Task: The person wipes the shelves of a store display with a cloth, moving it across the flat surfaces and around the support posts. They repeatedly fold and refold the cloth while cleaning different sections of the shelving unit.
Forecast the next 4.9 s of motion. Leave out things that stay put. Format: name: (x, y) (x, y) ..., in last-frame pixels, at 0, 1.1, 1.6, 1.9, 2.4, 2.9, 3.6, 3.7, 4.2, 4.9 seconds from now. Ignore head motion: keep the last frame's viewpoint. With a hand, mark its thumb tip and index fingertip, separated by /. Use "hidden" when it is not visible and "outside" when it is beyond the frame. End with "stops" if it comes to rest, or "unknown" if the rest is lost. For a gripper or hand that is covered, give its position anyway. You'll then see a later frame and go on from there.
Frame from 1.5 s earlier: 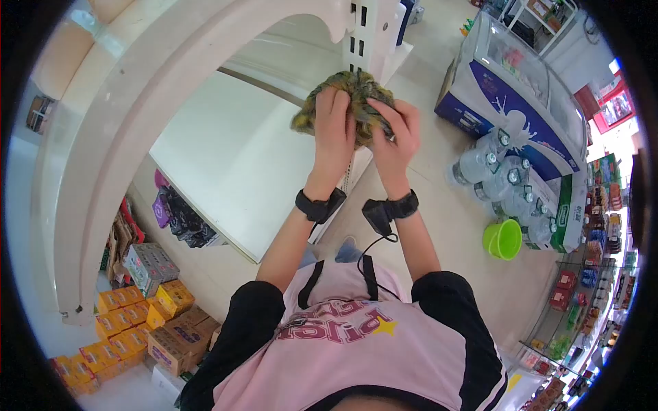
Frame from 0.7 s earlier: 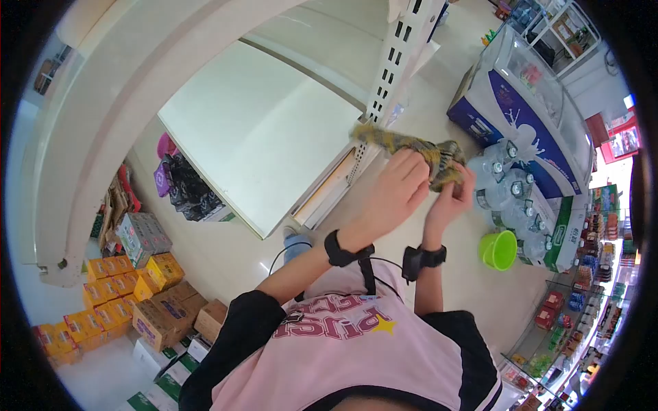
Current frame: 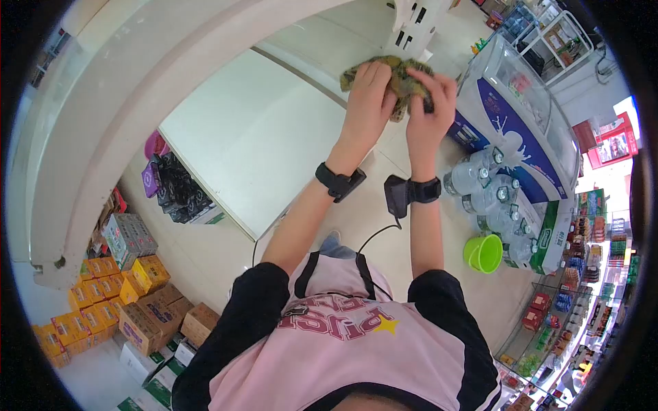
green and yellow patterned cloth: (396, 82) (406, 188) (366, 134) (358, 146) (345, 171) (369, 150) (346, 167) (345, 169) (355, 155) (374, 169)
left hand: (392, 92)/(391, 76) (388, 182)/(382, 183) (359, 155)/(361, 141) (352, 153)/(358, 146) (338, 177)/(344, 172) (354, 161)/(358, 153) (338, 175)/(342, 170) (332, 175)/(336, 168) (345, 161)/(347, 154) (361, 177)/(363, 173)
right hand: (415, 100)/(416, 77) (426, 193)/(426, 178) (365, 143)/(369, 133) (359, 154)/(363, 146) (352, 168)/(355, 162) (366, 160)/(368, 148) (352, 168)/(355, 163) (353, 174)/(355, 166) (355, 162)/(357, 154) (387, 169)/(389, 158)

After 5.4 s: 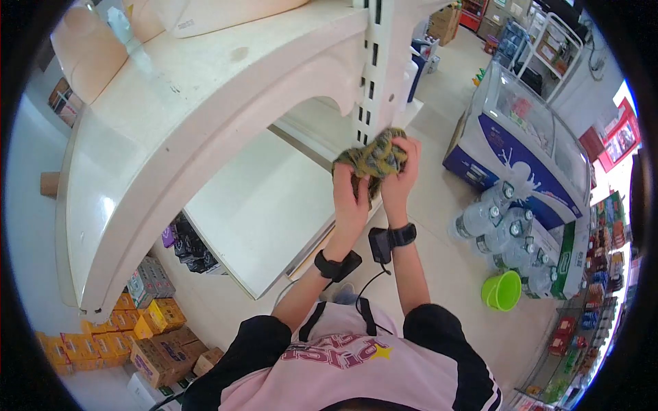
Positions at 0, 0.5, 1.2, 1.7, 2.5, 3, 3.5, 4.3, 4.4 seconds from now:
green and yellow patterned cloth: (375, 160) (383, 152) (360, 193) (384, 116) (386, 139) (370, 177) (352, 228) (359, 218) (358, 224)
left hand: (358, 179)/(350, 175) (373, 168)/(367, 165) (363, 207)/(363, 200) (372, 146)/(367, 147) (373, 168)/(369, 168) (368, 197)/(370, 193) (358, 239)/(359, 235) (353, 230)/(354, 226) (351, 235)/(351, 231)
right hand: (389, 167)/(391, 147) (396, 155)/(397, 136) (372, 204)/(377, 191) (406, 124)/(407, 98) (401, 146)/(402, 122) (383, 190)/(389, 172) (372, 234)/(371, 225) (367, 216)/(368, 207) (365, 221)/(364, 212)

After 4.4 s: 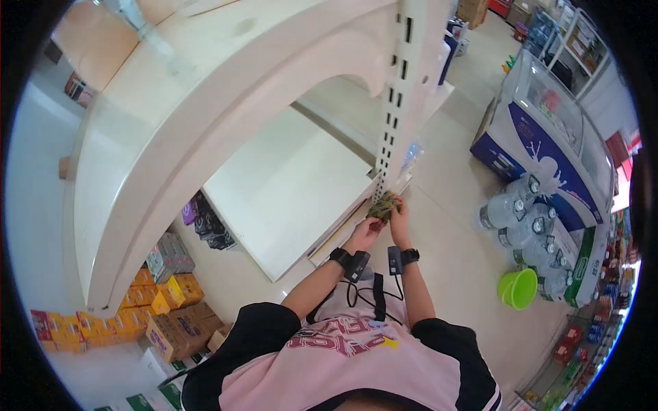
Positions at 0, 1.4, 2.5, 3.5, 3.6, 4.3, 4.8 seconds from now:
green and yellow patterned cloth: (383, 208) (252, 229) (313, 101) (270, 78) (275, 79) (312, 74) (281, 47)
left hand: (376, 219)/(376, 215) (234, 226)/(227, 212) (302, 117)/(297, 96) (221, 212)/(222, 197) (218, 211)/(218, 196) (219, 218)/(216, 212) (219, 217)/(216, 210)
right hand: (391, 205)/(390, 196) (283, 247)/(277, 231) (341, 110)/(321, 80) (278, 57)/(261, 48) (288, 60)/(270, 49) (317, 38)/(293, 16) (291, 14)/(270, 4)

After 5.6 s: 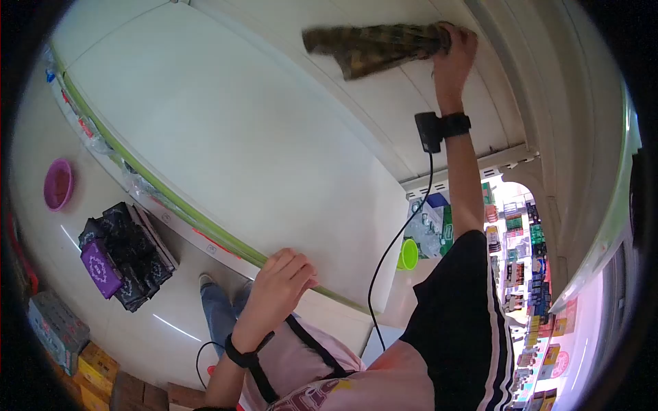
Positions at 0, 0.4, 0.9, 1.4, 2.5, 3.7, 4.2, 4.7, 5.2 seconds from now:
green and yellow patterned cloth: (378, 46) (456, 139) (441, 124) (304, 12) (328, 26) (393, 114) (268, 20) (242, 127) (249, 130)
left hand: (315, 284)/(310, 276) (314, 283)/(309, 275) (314, 284)/(311, 274) (313, 284)/(309, 274) (313, 283)/(309, 270) (313, 283)/(311, 272) (308, 217)/(301, 208) (258, 205)/(248, 181) outside/(171, 395)
right hand: (441, 49)/(442, 28) (486, 133)/(495, 111) (476, 102)/(480, 80) outside outside (407, 108)/(416, 88) outside (274, 128)/(256, 106) (252, 143)/(260, 119)

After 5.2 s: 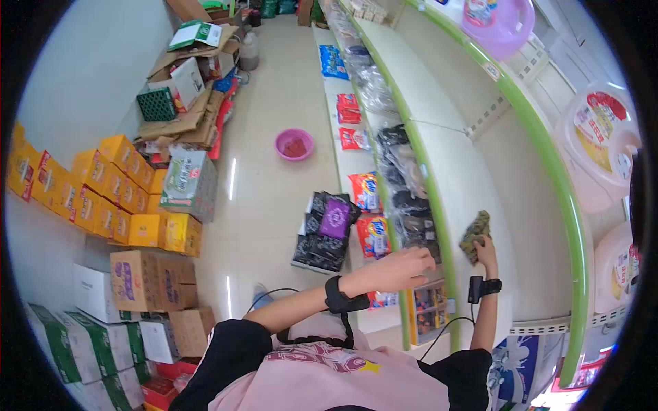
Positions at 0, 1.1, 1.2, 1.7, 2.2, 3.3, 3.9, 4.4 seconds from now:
green and yellow patterned cloth: (475, 235) (473, 213) (475, 212) (457, 189) (438, 131) (425, 100) (437, 116) (428, 101)
left hand: (423, 281)/(430, 269) (283, 150)/(291, 149) (282, 133)/(289, 134) (355, 105)/(358, 109) (377, 78)/(379, 82) (406, 85)/(412, 84) (420, 107)/(424, 111) (412, 103)/(413, 104)
right hand: (474, 241)/(481, 234) (478, 207)/(477, 213) (483, 205)/(477, 208) (455, 176)/(461, 188) (430, 119)/(439, 125) (408, 90)/(416, 86) (419, 118)/(426, 114) (418, 110)/(421, 105)

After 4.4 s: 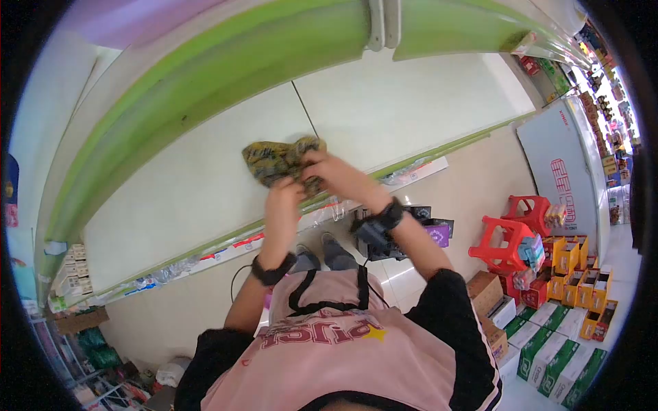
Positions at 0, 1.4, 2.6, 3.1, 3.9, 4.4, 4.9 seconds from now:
green and yellow patterned cloth: (283, 162) (386, 130) (311, 153) (350, 144) (296, 154) (277, 158) (279, 159)
left hand: (302, 197)/(300, 192) (424, 149)/(424, 149) (323, 182)/(325, 177) (343, 162)/(346, 157) (264, 177)/(273, 170) (239, 190)/(246, 181) (244, 190)/(249, 182)
right hand: (318, 182)/(304, 178) (435, 146)/(427, 137) (346, 180)/(336, 169) (371, 168)/(370, 155) (395, 165)/(395, 149) (405, 166)/(407, 163) (381, 176)/(382, 171)

